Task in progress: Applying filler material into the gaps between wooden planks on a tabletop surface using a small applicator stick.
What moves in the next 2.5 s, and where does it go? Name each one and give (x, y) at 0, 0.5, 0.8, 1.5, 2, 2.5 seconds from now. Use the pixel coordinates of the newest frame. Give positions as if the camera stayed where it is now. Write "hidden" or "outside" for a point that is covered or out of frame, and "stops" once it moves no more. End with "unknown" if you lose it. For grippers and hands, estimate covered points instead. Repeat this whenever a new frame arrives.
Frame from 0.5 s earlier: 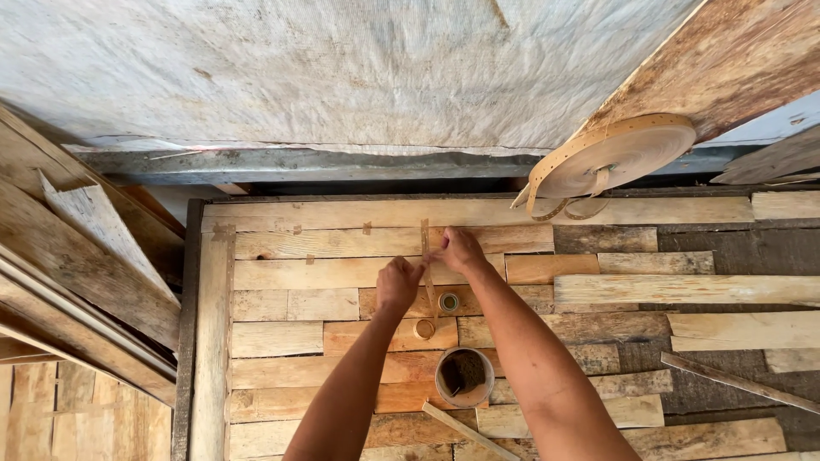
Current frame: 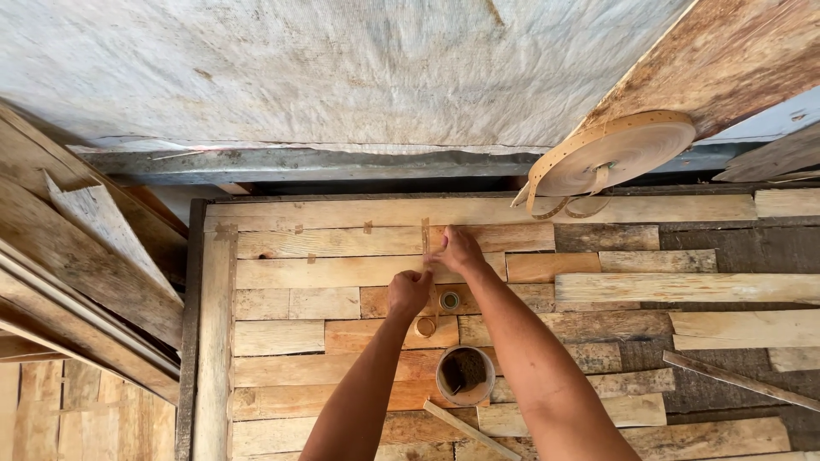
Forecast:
brown paper tape strip with coiled end: (430, 289) (428, 266) (430, 268) (425, 275) stops

